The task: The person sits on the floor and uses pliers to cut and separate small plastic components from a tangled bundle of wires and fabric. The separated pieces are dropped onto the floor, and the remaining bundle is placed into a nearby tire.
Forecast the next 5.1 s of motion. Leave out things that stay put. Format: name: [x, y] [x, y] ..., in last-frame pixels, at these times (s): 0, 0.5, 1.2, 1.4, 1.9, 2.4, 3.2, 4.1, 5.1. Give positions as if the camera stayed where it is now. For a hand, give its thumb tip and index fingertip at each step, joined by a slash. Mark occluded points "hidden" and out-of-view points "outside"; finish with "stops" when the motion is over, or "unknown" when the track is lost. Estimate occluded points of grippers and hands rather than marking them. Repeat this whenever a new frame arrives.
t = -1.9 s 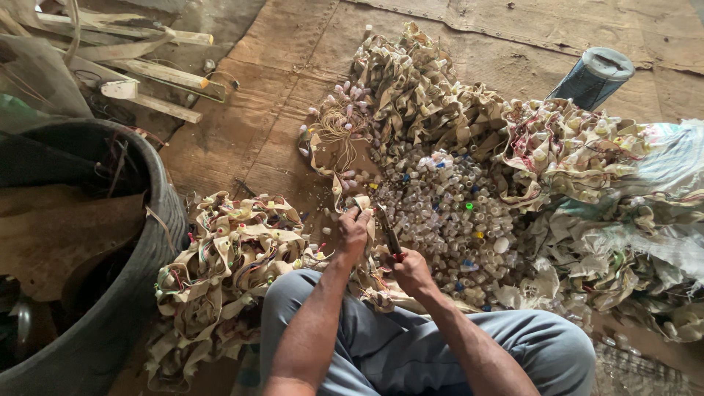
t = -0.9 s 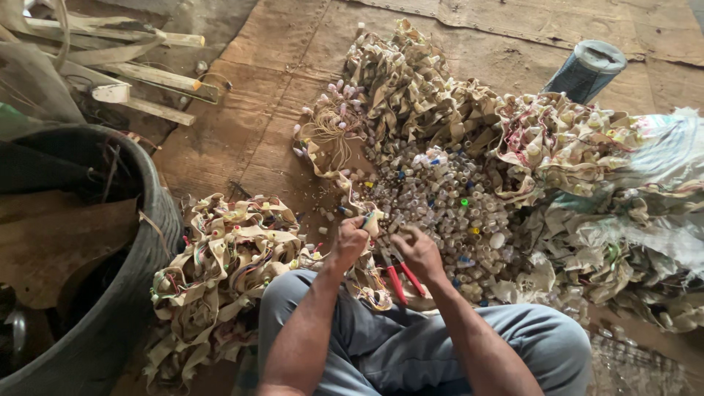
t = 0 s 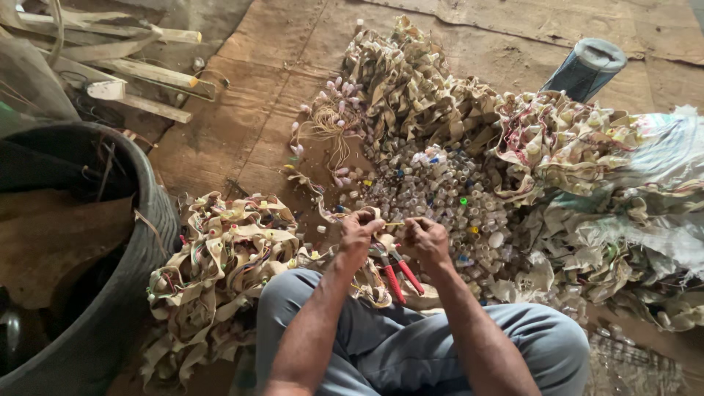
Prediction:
red-handled pliers: [394, 267] [394, 267] [408, 234] [408, 236] [390, 251] [390, 250] [401, 235] [401, 275] [401, 275]
tangled beige fabric strip with wires: [372, 233] [369, 235] [362, 231] [360, 230] [358, 234] [359, 234] [357, 233] [374, 227] [375, 241]
left hand: [380, 224]/[375, 218] [372, 221]/[364, 215] [366, 216]/[361, 209] [358, 209]/[356, 205] [360, 208]/[344, 201] [366, 212]/[353, 199] [359, 212]/[352, 198] [370, 233]/[382, 225] [381, 226]/[368, 220]
right hand: [412, 221]/[405, 224] [401, 236]/[403, 237] [406, 254]/[404, 247] [401, 259]/[406, 250] [395, 281]/[398, 271] [394, 280]/[397, 270] [396, 249]/[398, 259] [403, 233]/[400, 229] [406, 227]/[402, 225]

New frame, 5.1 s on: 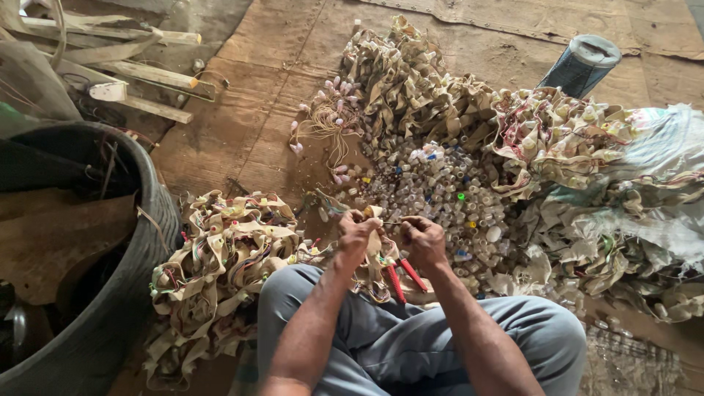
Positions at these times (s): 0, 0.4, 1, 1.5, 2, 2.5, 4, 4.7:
red-handled pliers: [399, 271] [399, 271] [397, 260] [409, 222] [388, 243] [400, 251] [401, 238] [407, 252]
tangled beige fabric strip with wires: [373, 236] [375, 237] [365, 237] [360, 230] [360, 233] [362, 234] [369, 225] [370, 225]
left hand: [379, 222]/[366, 216] [383, 224]/[372, 204] [357, 204]/[338, 189] [350, 199]/[331, 185] [357, 203]/[343, 187] [359, 205]/[343, 190] [365, 203]/[358, 189] [367, 207]/[363, 215]
right hand: [404, 223]/[400, 221] [401, 227]/[396, 219] [392, 273]/[395, 272] [406, 246]/[406, 238] [390, 268]/[390, 259] [404, 275]/[402, 265] [394, 251]/[400, 265] [404, 262]/[410, 270]

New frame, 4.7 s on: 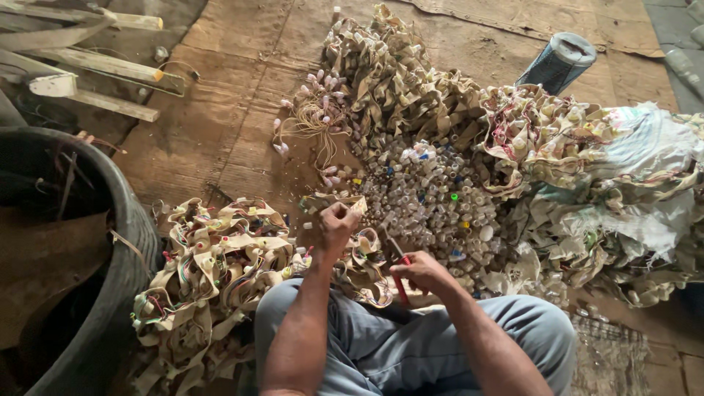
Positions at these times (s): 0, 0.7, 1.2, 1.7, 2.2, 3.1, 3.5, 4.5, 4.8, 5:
red-handled pliers: [397, 260] [393, 278] [393, 278] [391, 265] [401, 233] [382, 244] [380, 242] [377, 244] stops
left hand: [354, 214]/[351, 223] [371, 233]/[367, 220] [367, 228]/[361, 219] [364, 222]/[358, 216] [354, 219]/[348, 214] [354, 215]/[344, 212] [355, 214]/[346, 209] [351, 212]/[339, 209] stops
right hand: [393, 269]/[399, 276] [382, 234]/[374, 232] [380, 228]/[373, 225] [393, 280]/[404, 285] [392, 263]/[390, 248] [388, 267]/[387, 258] [377, 268]/[380, 260] [387, 264]/[378, 255] [386, 262]/[382, 242] [379, 252]/[369, 242]

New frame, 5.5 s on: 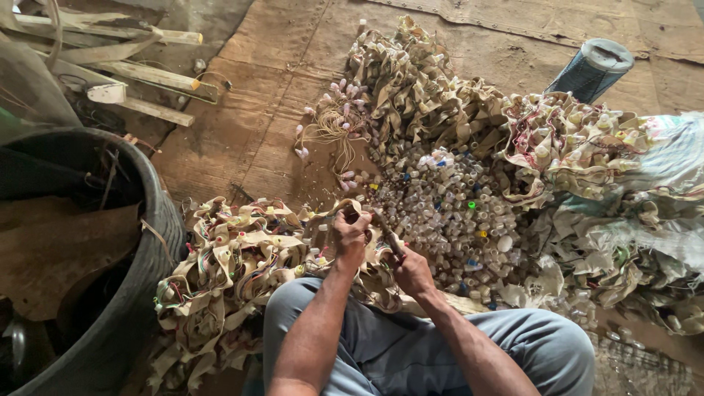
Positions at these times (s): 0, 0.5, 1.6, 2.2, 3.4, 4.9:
red-handled pliers: [393, 242] [405, 242] [430, 208] [404, 244] [416, 223] [419, 234]
tangled beige fabric strip with wires: [372, 239] [367, 243] [366, 230] [374, 246] [391, 239] [376, 246]
left hand: [368, 214]/[361, 209] [361, 215]/[363, 209] [354, 219]/[350, 212] [368, 221]/[364, 205] [399, 242]/[402, 241] [373, 230]/[377, 225]
right hand: [391, 255]/[391, 253] [399, 247]/[395, 253] [419, 240]/[401, 224] [421, 268]/[415, 243] [403, 241]/[409, 233] [412, 255]/[409, 246]

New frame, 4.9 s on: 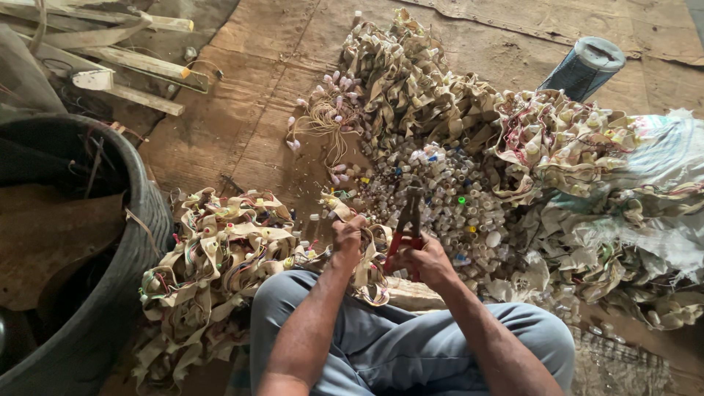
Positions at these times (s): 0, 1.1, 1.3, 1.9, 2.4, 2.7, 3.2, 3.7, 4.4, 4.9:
red-handled pliers: [408, 231] [389, 251] [388, 249] [386, 248] [390, 245] [405, 241] [397, 238] [430, 227] [417, 216] [424, 219]
tangled beige fabric strip with wires: [365, 242] [358, 237] [359, 237] [359, 234] [360, 235] [364, 239] [364, 238] [394, 233] [382, 240] [380, 243]
left hand: [362, 226]/[367, 220] [353, 211]/[348, 205] [356, 212]/[352, 208] [360, 215]/[358, 209] [362, 217]/[360, 211] [364, 216]/[362, 209] [359, 207]/[360, 212] [395, 240]/[393, 231] [388, 224]/[391, 227] [387, 225]/[381, 224]
right hand: [401, 252]/[398, 242] [406, 281]/[389, 269] [403, 280]/[387, 269] [399, 282]/[386, 270] [388, 264]/[397, 265] [397, 250]/[396, 267] [394, 256]/[390, 259] [413, 224]/[419, 220] [402, 236]/[410, 225] [411, 231]/[418, 227]

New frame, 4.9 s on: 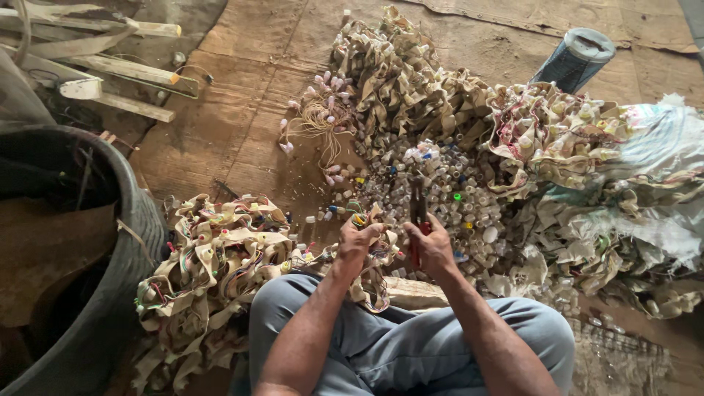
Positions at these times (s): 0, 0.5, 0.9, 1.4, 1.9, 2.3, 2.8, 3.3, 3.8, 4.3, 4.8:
red-handled pliers: [418, 218] [408, 231] [388, 256] [385, 255] [387, 251] [421, 230] [434, 228] [440, 220] [424, 214] [412, 222] [407, 227]
tangled beige fabric strip with wires: [374, 244] [365, 246] [359, 244] [357, 245] [357, 248] [354, 248] [357, 263] [319, 250] [153, 254] [182, 224] [204, 218]
left hand: [380, 226]/[375, 225] [356, 212]/[349, 210] [354, 209]/[350, 208] [359, 214]/[352, 215] [355, 215]/[353, 212] [335, 203]/[336, 208] [354, 251]/[336, 238] [292, 216]/[292, 219] [150, 262]/[132, 252] [219, 247]/[178, 214] [213, 251]/[184, 227]
right hand: [406, 230]/[412, 226] [402, 245]/[403, 242] [390, 279]/[382, 250] [392, 279]/[377, 256] [378, 262]/[382, 264] [412, 235]/[412, 240] [433, 222]/[432, 224] [439, 216]/[440, 218] [424, 210]/[426, 212] [410, 218]/[413, 223] [404, 224]/[406, 226]

